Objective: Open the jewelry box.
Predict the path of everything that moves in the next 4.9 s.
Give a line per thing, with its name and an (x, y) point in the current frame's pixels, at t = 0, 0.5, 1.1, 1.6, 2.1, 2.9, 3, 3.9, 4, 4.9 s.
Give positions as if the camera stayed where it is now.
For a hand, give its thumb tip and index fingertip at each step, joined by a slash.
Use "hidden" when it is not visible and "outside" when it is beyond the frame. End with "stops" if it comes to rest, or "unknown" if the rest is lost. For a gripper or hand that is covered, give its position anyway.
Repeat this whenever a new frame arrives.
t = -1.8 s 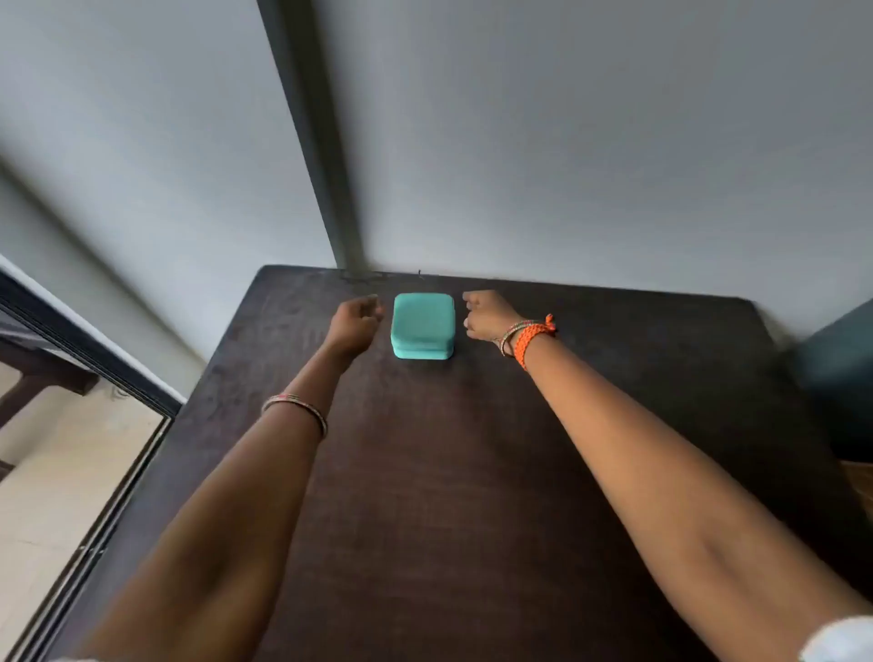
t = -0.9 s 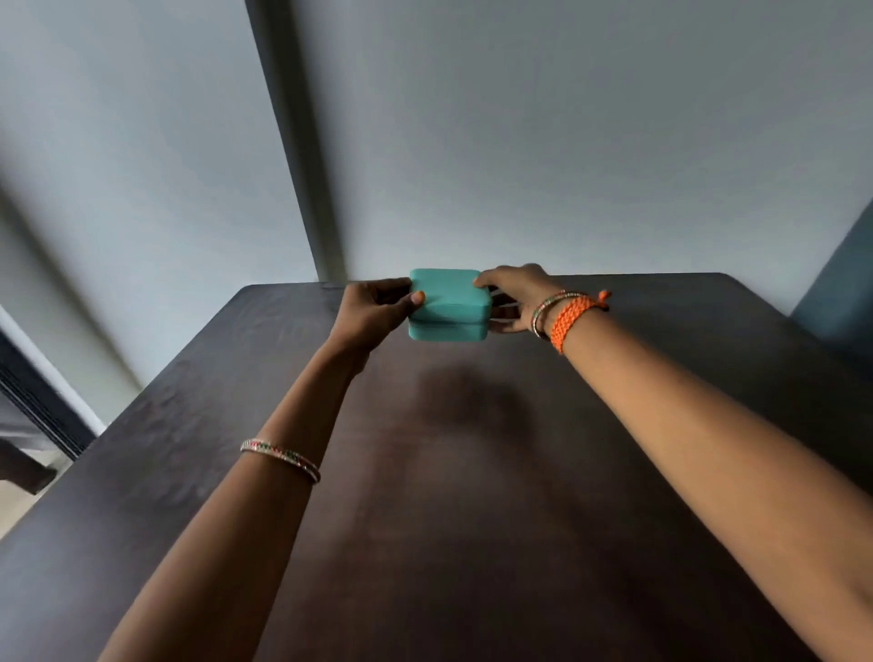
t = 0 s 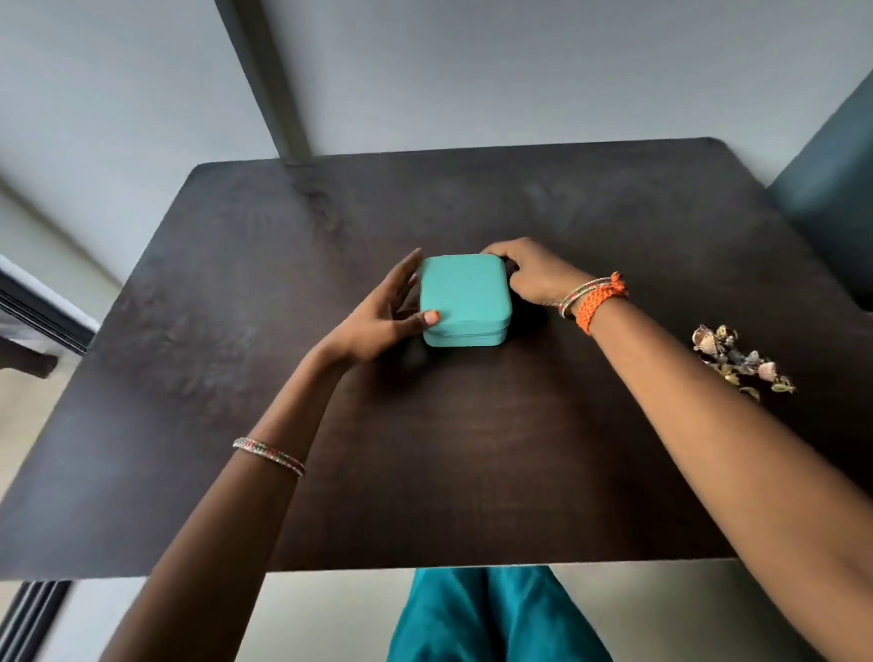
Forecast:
left hand: (430, 321)/(419, 266) (441, 326)/(437, 262) (442, 321)/(439, 259) (442, 313)/(439, 266) (443, 313)/(439, 262) (446, 315)/(431, 272) (447, 316)/(434, 271) (443, 315)/(433, 263) (446, 317)/(433, 265) (454, 353)/(434, 331)
right hand: (516, 274)/(476, 265) (513, 275)/(498, 271) (521, 290)/(513, 291) (520, 328)/(522, 328) (513, 332)/(526, 329) (515, 326)/(519, 322) (516, 324)/(521, 322) (506, 321)/(519, 334) (508, 324)/(520, 336) (467, 306)/(465, 281)

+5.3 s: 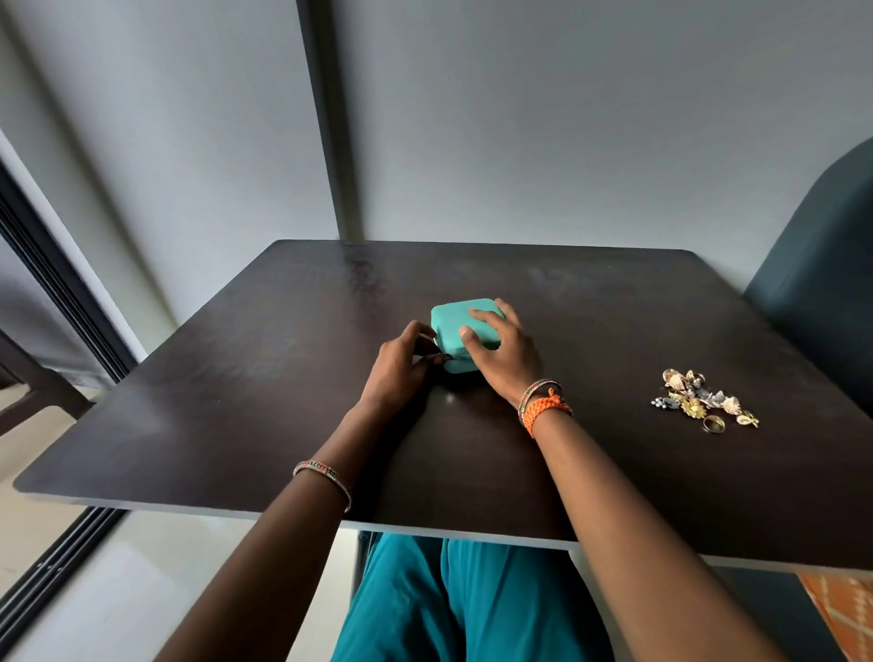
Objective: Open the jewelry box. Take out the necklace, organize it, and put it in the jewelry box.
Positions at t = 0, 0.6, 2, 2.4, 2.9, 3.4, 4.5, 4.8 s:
turquoise jewelry box: (464, 334) (465, 334) (463, 341) (464, 342) (464, 354) (462, 356) (465, 344) (465, 348)
left hand: (438, 360)/(434, 343) (448, 357)/(444, 360) (417, 331)/(417, 332) (426, 322)/(438, 315) (452, 396)/(436, 317) (462, 395)/(446, 332) stops
right hand: (465, 330)/(470, 313) (470, 327)/(473, 309) (467, 337)/(473, 326) (465, 343)/(470, 329) (473, 378)/(475, 332) (486, 344)/(473, 312) (485, 304)/(485, 299) (437, 323)/(440, 313)

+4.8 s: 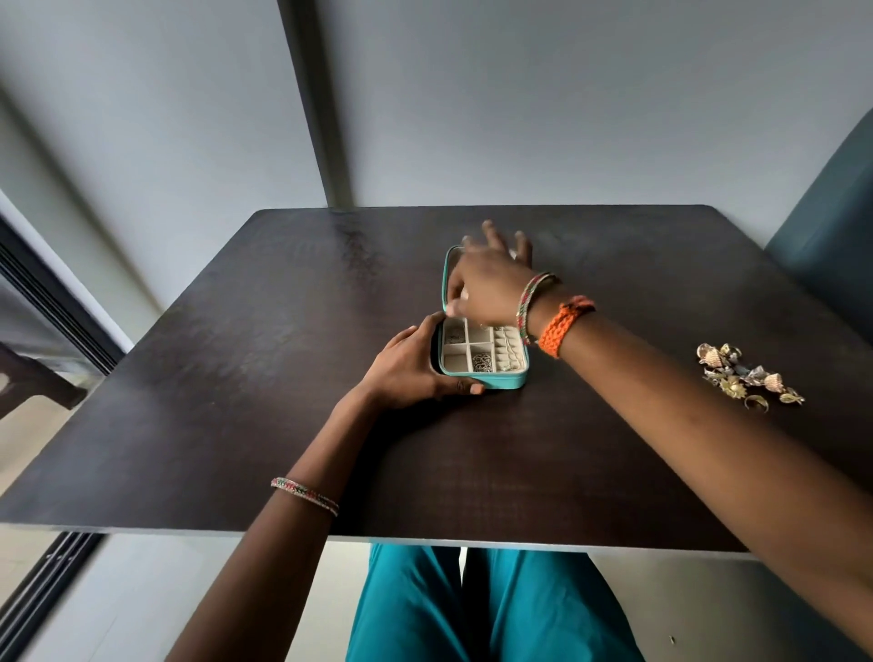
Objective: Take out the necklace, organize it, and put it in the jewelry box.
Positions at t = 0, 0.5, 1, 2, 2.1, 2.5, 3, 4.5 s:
turquoise jewelry box: (483, 332) (481, 322) (438, 329) stops
short plain silver chain: hidden hidden hidden (479, 287) (474, 299) (468, 313) (465, 302) (470, 310)
left hand: (484, 388)/(452, 313) (480, 388)/(451, 312) (446, 398)/(405, 311) (431, 280)/(436, 284) (427, 278)/(429, 285) (412, 266)/(413, 277) (382, 266)/(379, 265) (345, 297)/(386, 262)
right hand: (451, 305)/(452, 293) (464, 317)/(454, 303) (419, 335)/(411, 330) (500, 259)/(496, 262) (513, 256)/(508, 262) (498, 269)/(495, 274) (531, 288)/(533, 269) (560, 239)/(504, 248)

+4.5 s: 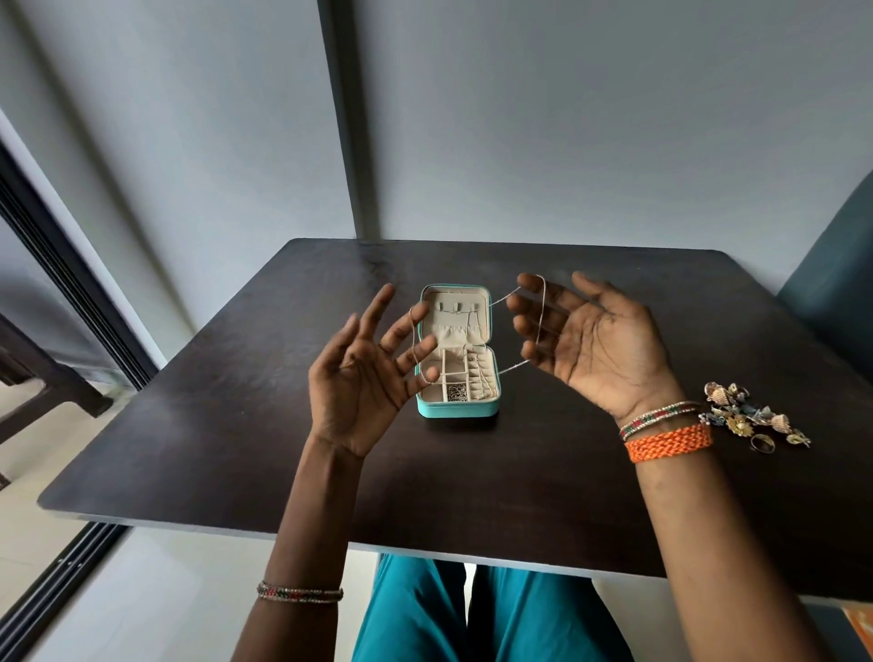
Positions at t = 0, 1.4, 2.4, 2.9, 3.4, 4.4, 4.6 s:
short plain silver chain: (484, 336) (624, 342) (622, 380) (625, 386) (621, 390) (600, 391) (600, 391)
left hand: (373, 319)/(410, 290) (575, 271)/(578, 289) (590, 318)/(581, 321) (602, 333)/(588, 331) (596, 332)/(582, 332) (423, 341)/(410, 339) (434, 358)/(419, 344)
right hand: (568, 276)/(518, 282) (644, 373)/(636, 370) (627, 437)/(619, 428) (632, 461)/(621, 443) (632, 467)/(623, 452) (472, 351)/(455, 355) (461, 375)/(457, 362)

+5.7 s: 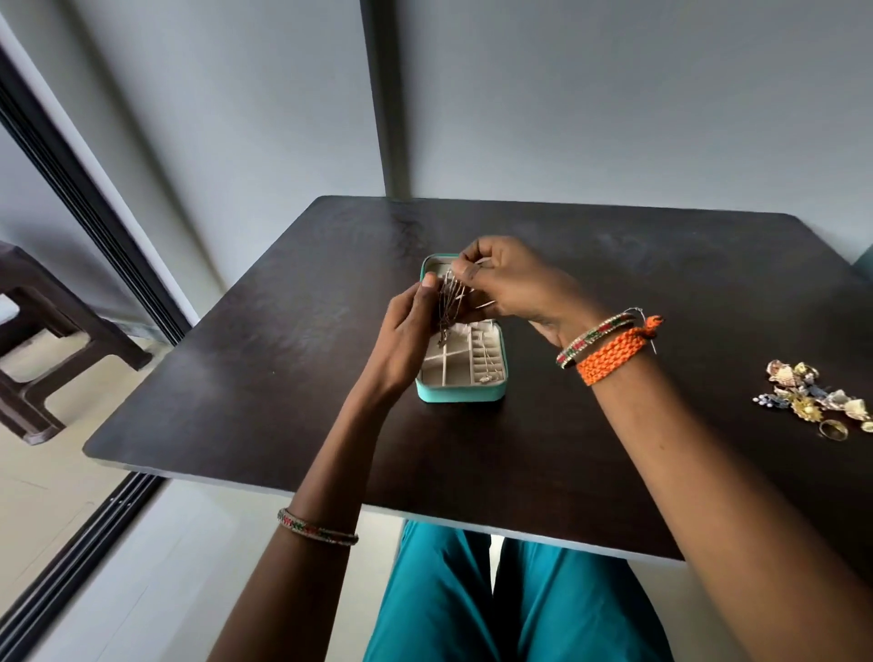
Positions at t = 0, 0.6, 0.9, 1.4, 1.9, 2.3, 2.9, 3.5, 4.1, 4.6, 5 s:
long beaded silver necklace with pendant: (452, 299) (547, 259) (552, 251) (536, 294) (532, 345) (564, 326) (584, 311) (598, 311) (530, 263) (543, 299) (528, 312)
left hand: (438, 277)/(469, 291) (478, 298)/(474, 305) (440, 266)/(447, 280) (507, 214)/(502, 242) (561, 183)/(553, 204) (511, 220)/(510, 233) (565, 178)/(567, 154) (573, 137)/(585, 150) (420, 224)/(426, 244) (405, 323)/(411, 328) (397, 313)/(404, 321)
right hand: (453, 261)/(454, 273) (601, 203)/(606, 214) (630, 204)/(631, 214) (561, 248)/(562, 262) (548, 221)/(542, 227) (579, 182)/(571, 196) (573, 153)/(570, 160) (622, 123)/(610, 128) (626, 272)/(615, 300) (684, 257)/(672, 268) (648, 247)/(648, 255)

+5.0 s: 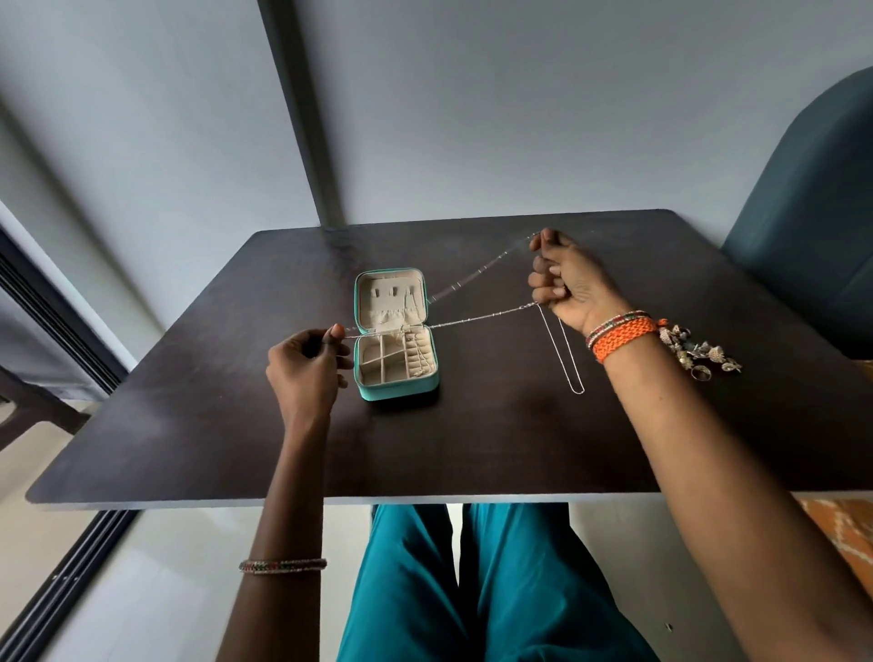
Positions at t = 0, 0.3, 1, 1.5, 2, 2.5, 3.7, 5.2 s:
long beaded silver necklace with pendant: (443, 308) (422, 318) (467, 284) (506, 308) (489, 299) (460, 301) (501, 316) (500, 330)
left hand: (331, 325)/(338, 331) (310, 315)/(317, 323) (386, 340)/(389, 353) (430, 374)/(435, 383) (403, 353)/(409, 361) (364, 342)/(371, 347) (486, 394)/(485, 399) (513, 396)/(498, 404)
right hand: (535, 244)/(533, 250) (495, 322)/(515, 333) (561, 211)/(561, 231) (577, 222)/(581, 233) (581, 237)/(578, 224) (550, 256)/(536, 252) (525, 242)/(523, 245) (495, 266)/(494, 261)

